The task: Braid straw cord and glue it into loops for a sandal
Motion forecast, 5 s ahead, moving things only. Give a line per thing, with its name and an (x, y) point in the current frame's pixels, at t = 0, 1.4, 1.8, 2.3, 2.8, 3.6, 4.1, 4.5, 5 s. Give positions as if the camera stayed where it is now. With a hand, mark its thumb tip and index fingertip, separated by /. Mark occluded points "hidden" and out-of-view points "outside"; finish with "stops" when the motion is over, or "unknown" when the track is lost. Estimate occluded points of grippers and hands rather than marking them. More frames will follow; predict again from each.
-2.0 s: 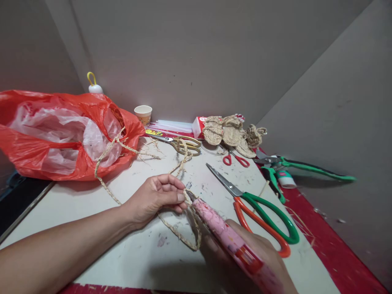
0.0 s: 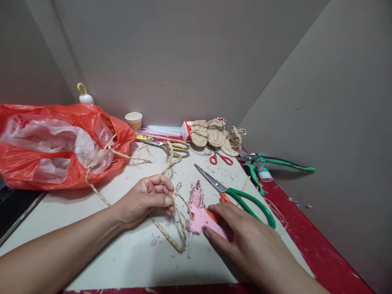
pink hot glue gun: (200, 216) (198, 205) stops
braided straw cord: (176, 206) (192, 234) (191, 231) (192, 230) (191, 229) (195, 224) (197, 244) (196, 244) (198, 229)
left hand: (176, 201)/(172, 192) (192, 227)/(191, 230) (191, 220)/(193, 219) (194, 235)/(194, 229) (193, 227)/(188, 226) (195, 221)/(193, 209) (186, 204)/(182, 209) (184, 203)/(178, 225) (204, 237)/(200, 238)
right hand: (211, 224)/(209, 213) (186, 239)/(186, 241) (190, 232)/(189, 247) (191, 236)/(186, 241) (196, 238)/(184, 247) (193, 235)/(190, 247) (201, 223)/(202, 237) (199, 224)/(204, 236) (197, 222)/(197, 227)

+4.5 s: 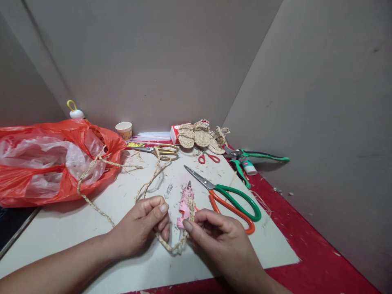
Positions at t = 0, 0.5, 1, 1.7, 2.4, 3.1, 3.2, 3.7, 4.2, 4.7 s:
braided straw cord: (181, 240) (183, 226) (183, 229) (180, 230) (180, 231) (184, 232) (183, 232) (181, 230) (181, 236) (177, 237)
left hand: (168, 203)/(164, 225) (187, 232)/(184, 234) (187, 237)/(191, 236) (183, 236)/(178, 231) (182, 233)/(178, 229) (184, 232)/(181, 232) (182, 232)/(180, 233) (183, 233)/(178, 239) (181, 237)/(180, 240) (174, 232)/(184, 234)
right hand: (184, 221)/(190, 233) (181, 219)/(183, 225) (189, 224)/(181, 215) (173, 248)/(179, 247) (177, 241)/(183, 251) (184, 226)/(190, 235) (183, 229)/(186, 233) (180, 235)/(183, 234) (189, 247)/(179, 238) (185, 242)/(174, 243)

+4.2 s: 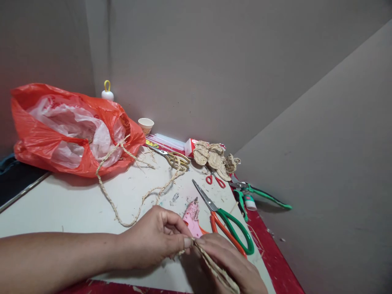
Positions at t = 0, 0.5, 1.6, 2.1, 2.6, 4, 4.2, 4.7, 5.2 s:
braided straw cord: (196, 244) (189, 244) (190, 234) (190, 234) (190, 235) (193, 223) (189, 213) (192, 241) (202, 238)
left hand: (197, 246)/(192, 248) (186, 238)/(194, 243) (190, 240)/(186, 230) (188, 232)/(198, 239) (188, 233)/(197, 237) (192, 224)/(188, 229) (186, 216)/(182, 222) (197, 249)/(193, 236) (205, 246)/(198, 245)
right hand: (199, 257)/(200, 247) (196, 251)/(190, 249) (194, 232)/(195, 238) (193, 235)/(189, 232) (190, 240)/(186, 228) (187, 241)/(182, 231) (199, 228)/(191, 219) (198, 235)/(196, 236) (211, 235)/(203, 232)

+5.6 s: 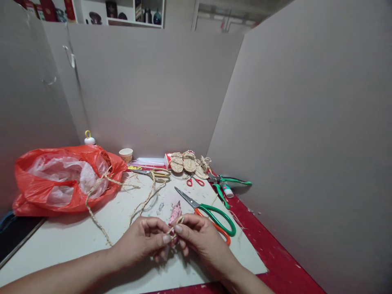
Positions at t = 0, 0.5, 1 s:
pink hot glue gun: (175, 216) (175, 216) (176, 227)
braided straw cord: (171, 230) (166, 227) (151, 220)
left hand: (173, 236)/(171, 240) (166, 226)/(162, 225) (155, 205)/(153, 205)
right hand: (173, 227)/(173, 234) (174, 221)/(169, 219) (179, 230)/(178, 214)

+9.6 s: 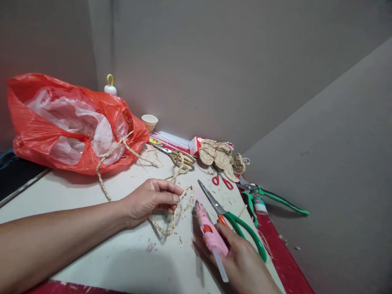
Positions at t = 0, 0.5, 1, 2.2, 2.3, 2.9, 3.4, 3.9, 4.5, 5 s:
pink hot glue gun: (210, 233) (198, 225) stops
braided straw cord: (177, 210) (188, 235) (200, 235) (203, 247) (202, 250) (204, 248) (206, 247) (206, 247) (208, 251) (203, 245)
left hand: (183, 201)/(183, 195) (198, 230)/(198, 224) (200, 241)/(201, 236) (200, 255)/(205, 253) (196, 257)/(205, 255) (206, 256)/(205, 264) (210, 253)/(206, 264) (207, 251)/(206, 255) (209, 261)/(208, 259) (196, 246)/(202, 254)
right hand: (203, 236)/(205, 236) (218, 240)/(211, 234) (203, 245)/(200, 252) (209, 250)/(205, 237) (209, 245)/(205, 239) (217, 240)/(213, 244) (207, 251)/(203, 242) (213, 246)/(210, 246) (214, 244)/(215, 257) (205, 254)/(205, 241)

